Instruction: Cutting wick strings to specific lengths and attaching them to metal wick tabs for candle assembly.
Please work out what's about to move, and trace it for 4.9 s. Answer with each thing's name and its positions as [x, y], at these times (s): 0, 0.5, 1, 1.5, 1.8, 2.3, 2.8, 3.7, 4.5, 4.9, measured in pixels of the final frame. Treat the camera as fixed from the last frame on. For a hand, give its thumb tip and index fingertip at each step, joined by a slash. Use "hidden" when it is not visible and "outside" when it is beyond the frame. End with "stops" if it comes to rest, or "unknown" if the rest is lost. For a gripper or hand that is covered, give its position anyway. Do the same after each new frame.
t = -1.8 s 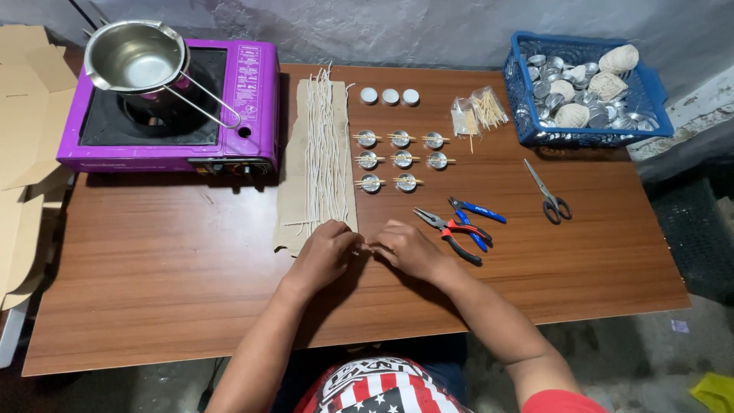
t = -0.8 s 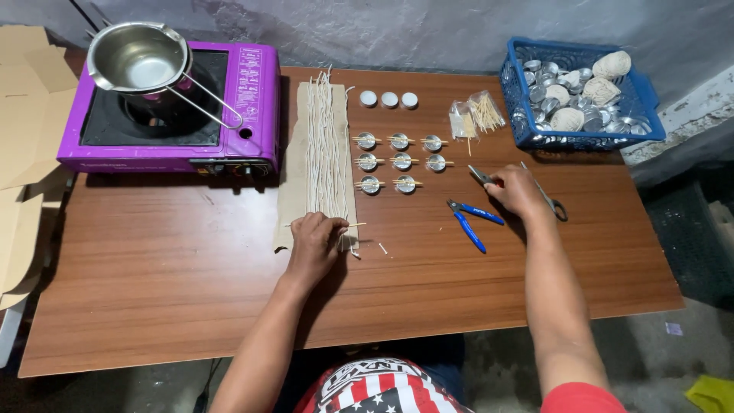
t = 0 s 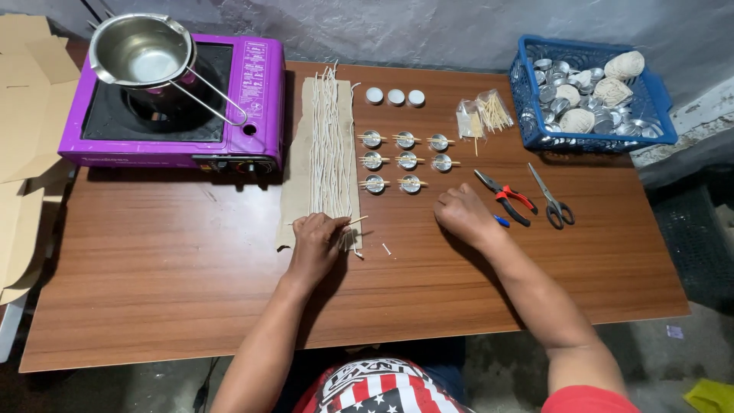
pair of wooden toothpicks (wick holder): [356, 220] [355, 220] [356, 220] [355, 220] [354, 219] [361, 224] [365, 224] [373, 235] stops
left hand: [345, 230]/[347, 224] [346, 230]/[347, 224] [345, 230]/[348, 224] [345, 229]/[346, 225] [344, 229]/[345, 224] [353, 231]/[354, 226] [357, 232]/[357, 226] [371, 240]/[370, 236] [365, 237]/[365, 235] [364, 240]/[366, 235]
right hand: [438, 210]/[443, 214] [441, 209]/[448, 209] [442, 212]/[444, 216] [441, 202]/[443, 210] [445, 215]/[450, 217] [412, 230]/[417, 223] [391, 237]/[382, 223] [385, 228]/[381, 223] [383, 230]/[379, 229] [386, 229]/[383, 230]

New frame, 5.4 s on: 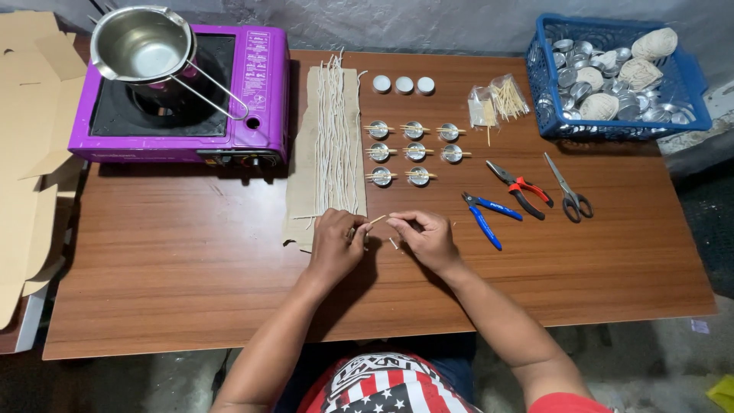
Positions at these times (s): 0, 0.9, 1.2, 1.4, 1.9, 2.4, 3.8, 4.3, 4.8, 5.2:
pair of wooden toothpicks (wick holder): [375, 220] [381, 227] [380, 231] [382, 237] [384, 247] [375, 236] [380, 260] [374, 243] [377, 232] [379, 226]
left hand: [368, 228]/[367, 224] [374, 232]/[374, 230] [373, 236]/[374, 237] [375, 242]/[376, 242] [378, 251]/[376, 250] [368, 237]/[369, 237] [373, 260]/[368, 264] [369, 242]/[365, 247] [368, 236]/[370, 237] [372, 232]/[371, 232]
right hand: [390, 221]/[389, 216] [379, 235]/[378, 235] [379, 239]/[378, 237] [385, 241]/[382, 238] [381, 242]/[384, 242] [374, 238]/[378, 234] [377, 256]/[378, 256] [377, 247]/[378, 241] [385, 241]/[384, 240] [383, 230]/[378, 226]

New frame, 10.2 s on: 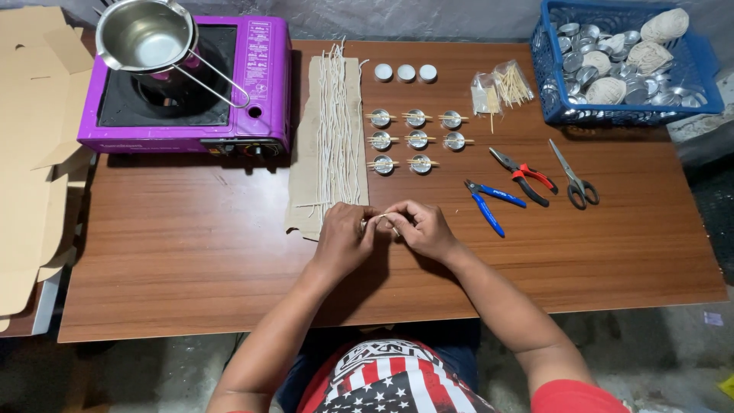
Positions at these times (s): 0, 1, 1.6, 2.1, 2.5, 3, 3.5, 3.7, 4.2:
red and black needle-nose pliers: [522, 172] [522, 172] [522, 172] [522, 172] [525, 174] [556, 161] [416, 227] [409, 226] [410, 213]
pair of wooden toothpicks (wick holder): [378, 216] [383, 220] [389, 222] [397, 220] [378, 207] [375, 204] [375, 204] [375, 202] [381, 206]
right hand: [392, 214]/[387, 213] [390, 221]/[386, 220] [393, 224]/[390, 223] [395, 225]/[394, 222] [521, 188]/[537, 184] [550, 174]/[558, 180] [418, 246]/[427, 249] [410, 246]/[421, 247] [411, 227]/[419, 236]

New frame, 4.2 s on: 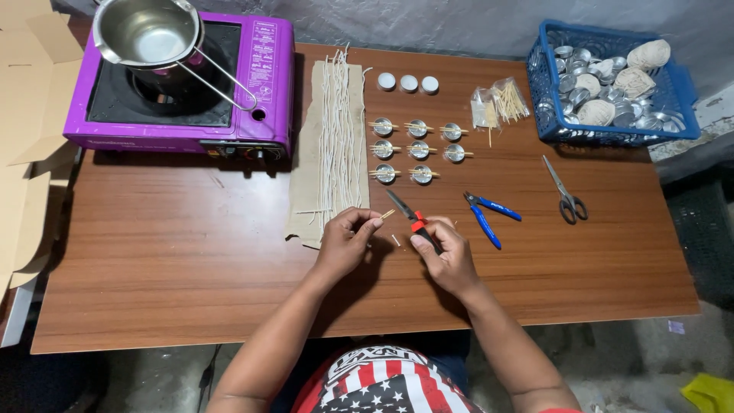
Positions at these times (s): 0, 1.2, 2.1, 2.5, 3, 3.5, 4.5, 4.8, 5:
red and black needle-nose pliers: [419, 224] [415, 241] [418, 245] stops
right hand: [415, 237]/[422, 245] [410, 255]/[418, 256] [407, 267]/[418, 263] [409, 269]/[420, 262] [410, 268]/[423, 265] [410, 265]/[423, 262] [412, 269]/[428, 268] [409, 272]/[426, 265] [409, 275]/[425, 266]

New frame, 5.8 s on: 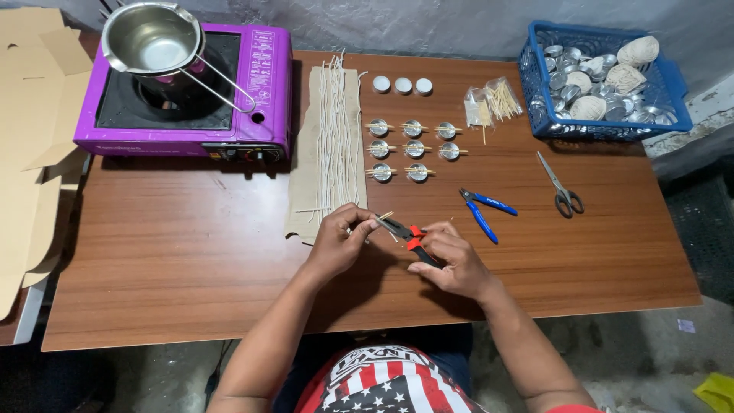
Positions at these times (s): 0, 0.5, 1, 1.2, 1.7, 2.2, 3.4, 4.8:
red and black needle-nose pliers: [415, 239] [416, 240] [416, 241] [417, 240] [421, 252] stops
pair of wooden toothpicks (wick holder): [383, 216] [385, 216] [386, 218] [387, 217] [388, 250] stops
left hand: [377, 220]/[378, 220] [379, 219]/[379, 221] [380, 222]/[379, 223] [382, 222]/[380, 222] [386, 257]/[385, 259] stops
right hand: [409, 267]/[424, 262] [410, 265]/[426, 266] [411, 267]/[427, 267] [410, 265]/[427, 266] [420, 284]/[436, 272] stops

